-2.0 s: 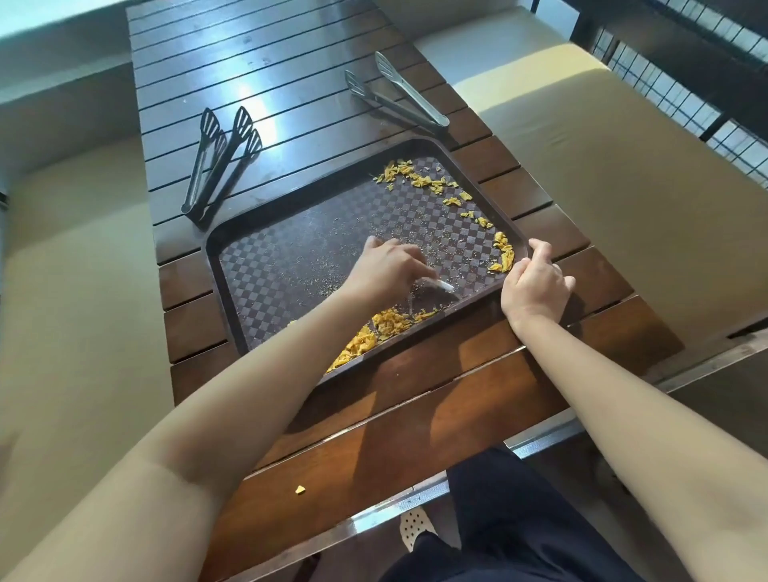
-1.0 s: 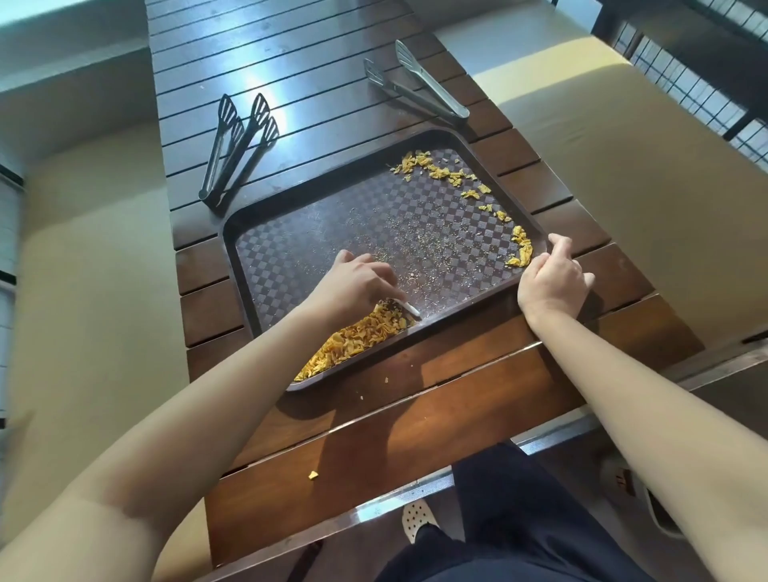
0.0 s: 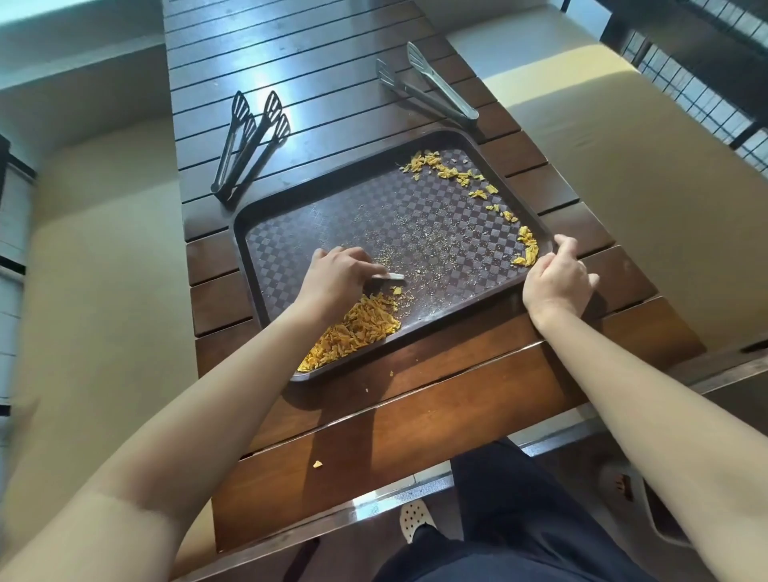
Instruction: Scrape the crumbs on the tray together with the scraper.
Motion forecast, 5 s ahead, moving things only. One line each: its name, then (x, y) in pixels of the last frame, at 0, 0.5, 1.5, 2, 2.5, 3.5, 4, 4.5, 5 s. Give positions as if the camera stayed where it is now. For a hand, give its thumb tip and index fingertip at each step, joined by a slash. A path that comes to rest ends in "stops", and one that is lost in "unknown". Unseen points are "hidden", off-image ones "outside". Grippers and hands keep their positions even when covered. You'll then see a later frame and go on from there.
small white scraper: (390, 276) (396, 193) (418, 162) (453, 178) (458, 155) (456, 174) (470, 182) (483, 189) (478, 189)
left hand: (368, 268)/(389, 266) (378, 200)/(385, 194) (412, 162)/(407, 171) (438, 178)/(443, 181) (441, 161)/(445, 165) (442, 175)/(443, 175) (480, 201)/(479, 199) (473, 187)/(473, 192) (460, 185)/(470, 186)

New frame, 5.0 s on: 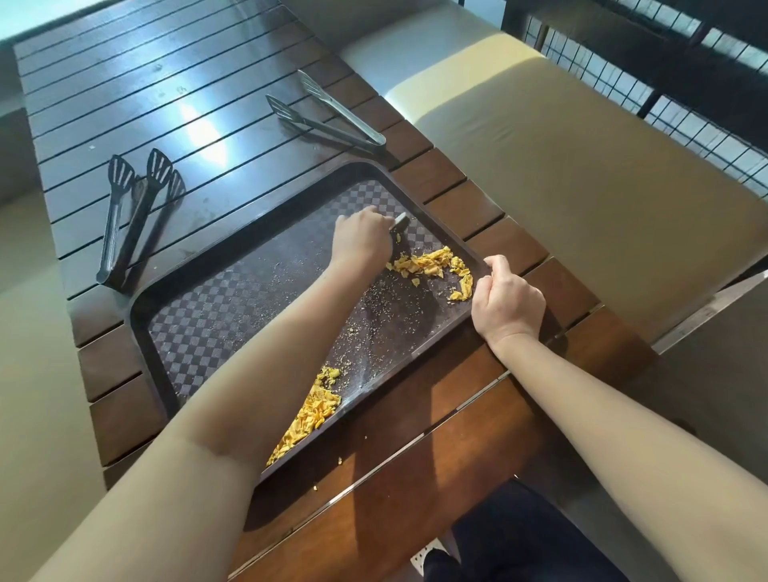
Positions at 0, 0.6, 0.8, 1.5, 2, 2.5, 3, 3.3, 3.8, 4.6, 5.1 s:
small white scraper: (400, 222) (404, 253) (374, 241) (427, 253) (441, 261) (454, 273) (452, 286) (456, 270) (425, 265) (453, 296) (439, 288)
left hand: (379, 222)/(391, 219) (389, 258)/(399, 253) (361, 247)/(369, 243) (409, 259)/(422, 256) (428, 262)/(440, 254) (436, 270)/(452, 263) (427, 283)/(450, 278) (435, 265)/(459, 260) (404, 259)/(426, 249) (435, 283)/(453, 282) (422, 277)/(444, 274)

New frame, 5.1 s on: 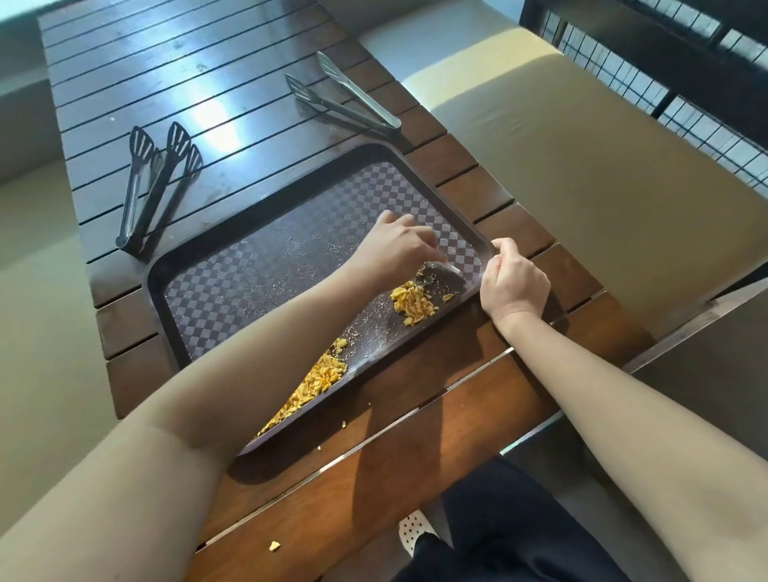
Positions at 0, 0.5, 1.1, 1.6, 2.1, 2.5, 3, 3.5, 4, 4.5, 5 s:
small white scraper: (446, 266) (429, 279) (422, 259) (401, 299) (436, 288) (432, 264) (420, 304) (399, 277) (373, 305) (373, 303) (393, 323)
left hand: (431, 255)/(452, 254) (409, 264)/(433, 264) (402, 246)/(422, 242) (389, 278)/(408, 276) (416, 273)/(440, 274) (414, 256)/(433, 247) (400, 292)/(422, 293) (381, 271)/(399, 261) (350, 290)/(366, 282) (354, 300)/(369, 291) (372, 312)/(395, 312)

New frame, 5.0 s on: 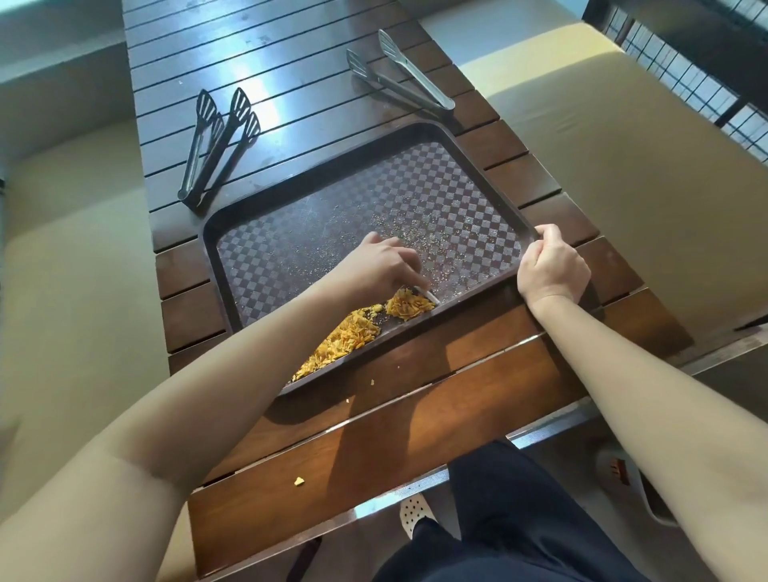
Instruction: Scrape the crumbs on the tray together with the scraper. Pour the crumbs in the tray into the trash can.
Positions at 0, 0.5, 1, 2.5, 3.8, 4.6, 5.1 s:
dark brown plastic tray: (367, 254) (367, 254) (367, 254) (367, 254) (366, 254) (369, 278) (408, 304)
small white scraper: (428, 295) (432, 281) (396, 283) hidden (220, 321) (177, 343) (178, 356)
pile of yellow crumbs: (344, 337) (344, 337) (335, 335) (334, 342) (304, 353) (275, 430) (311, 511)
left hand: (410, 282)/(432, 285) (412, 269)/(434, 267) (373, 270)/(394, 268) (356, 290)/(383, 293) (223, 325)/(228, 332) (188, 342)/(203, 343) (196, 354)/(216, 355)
right hand: (546, 236)/(538, 229) (546, 237)/(539, 228) (545, 235)/(539, 228) (547, 237)/(539, 228) (517, 219)/(519, 204) (558, 247)/(555, 237) (626, 274)/(615, 260)

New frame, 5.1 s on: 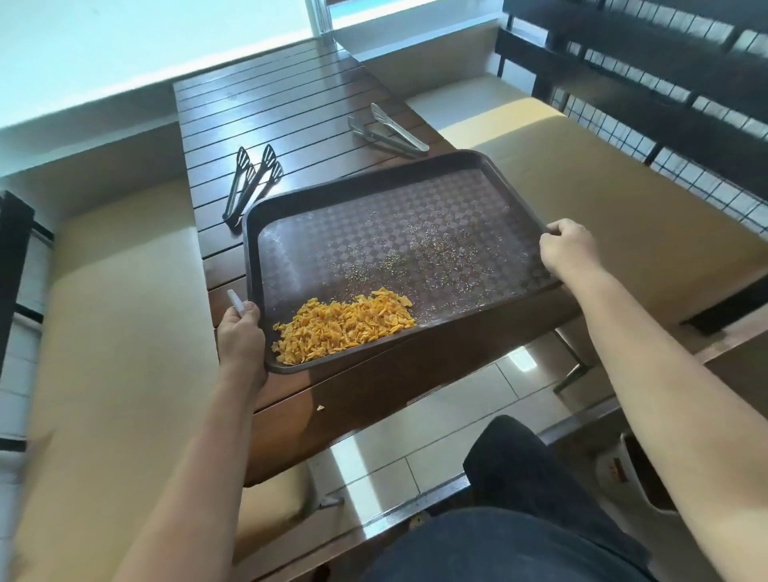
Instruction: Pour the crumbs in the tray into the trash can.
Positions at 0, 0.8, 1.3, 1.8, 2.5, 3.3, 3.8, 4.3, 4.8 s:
dark brown plastic tray: (398, 257) (627, 269) (755, 339) outside outside (764, 531) outside outside (726, 577)
small white scraper: (236, 302) (461, 242) (587, 236) (639, 237) (689, 379) hidden hidden (649, 449) (666, 460)
pile of yellow crumbs: (343, 325) (536, 311) (625, 333) (667, 346) (740, 385) (704, 436) (693, 489) (667, 495) (664, 490)
left hand: (248, 303)/(263, 303) (465, 245)/(479, 259) (591, 246)/(602, 257) (633, 248)/(648, 259) (694, 364)/(709, 389) (689, 420)/(681, 435) (672, 465)/(674, 476) (645, 453)/(642, 450) (658, 456)/(656, 457)
right hand: (550, 236)/(544, 231) (731, 201)/(732, 171) outside outside outside outside outside outside outside

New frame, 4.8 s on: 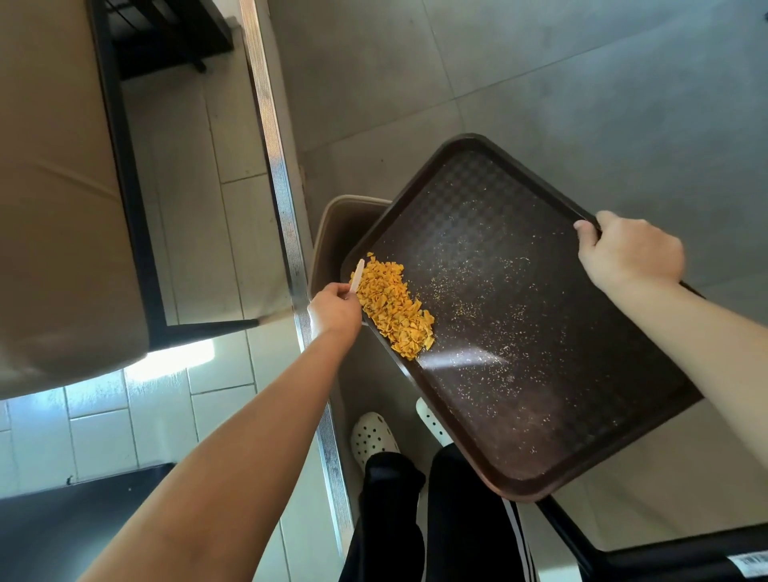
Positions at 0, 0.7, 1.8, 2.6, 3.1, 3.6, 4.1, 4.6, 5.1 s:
dark brown plastic tray: (514, 314) (502, 310) (524, 323) (525, 322) (523, 326) (530, 324) stops
small white scraper: (356, 276) (357, 280) (360, 277) (363, 272) (384, 271) (389, 260) (381, 296) (368, 278) (390, 288)
pile of yellow crumbs: (395, 307) (386, 298) (401, 304) (405, 306) (410, 314) (415, 314) (412, 312) (410, 314) (413, 318)
left hand: (347, 289)/(351, 286) (354, 293)/(350, 284) (359, 287)/(358, 282) (362, 281)/(360, 275) (386, 283)/(385, 278) (385, 271)/(382, 266) (373, 307)/(372, 302) (367, 290)/(367, 286) (391, 304)/(390, 298)
right hand: (589, 215)/(606, 236) (581, 225)/(596, 235) (605, 229)/(620, 239) (607, 230)/(622, 240) (608, 233)/(621, 245) (612, 229)/(628, 240) (613, 226)/(626, 239) (611, 226)/(628, 239) (614, 234)/(631, 247)

